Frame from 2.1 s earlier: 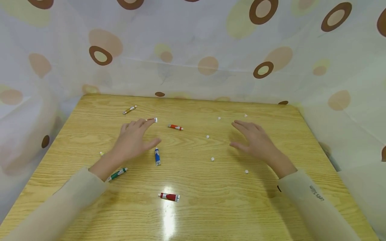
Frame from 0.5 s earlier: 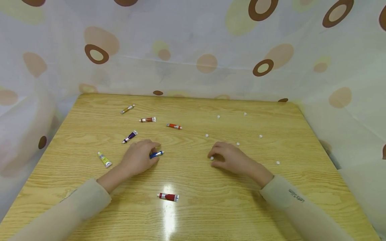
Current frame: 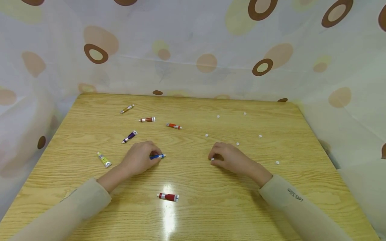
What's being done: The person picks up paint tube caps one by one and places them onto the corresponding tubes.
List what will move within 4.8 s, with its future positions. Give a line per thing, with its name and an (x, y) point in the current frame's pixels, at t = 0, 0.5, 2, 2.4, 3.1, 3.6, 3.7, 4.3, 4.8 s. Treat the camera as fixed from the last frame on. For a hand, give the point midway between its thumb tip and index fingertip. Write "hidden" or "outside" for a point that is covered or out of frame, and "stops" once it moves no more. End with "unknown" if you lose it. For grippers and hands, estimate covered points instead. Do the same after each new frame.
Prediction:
blue paint tube: (157, 157) (161, 152) (177, 146) (180, 146) (192, 145) stops
small white cap: (212, 159) (214, 153) (215, 144) (216, 142) (210, 145) (207, 146) stops
left hand: (167, 156) (172, 152) (187, 148) (190, 147) (201, 147) stops
right hand: (214, 160) (216, 154) (220, 145) (220, 143) (214, 145) (211, 147) stops

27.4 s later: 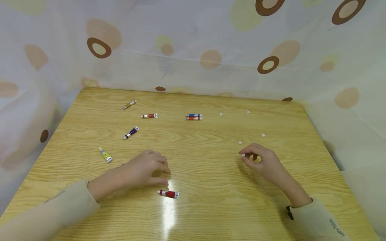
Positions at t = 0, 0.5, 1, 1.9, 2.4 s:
dark red paint tube: (169, 194) (170, 194) (169, 190) (170, 166) (174, 154)
small white cap: (243, 155) (243, 156) (242, 155) (245, 149) (242, 147)
left hand: (174, 178) (174, 192) (172, 188) (174, 165) (181, 154)
right hand: (244, 156) (243, 156) (243, 155) (245, 149) (243, 147)

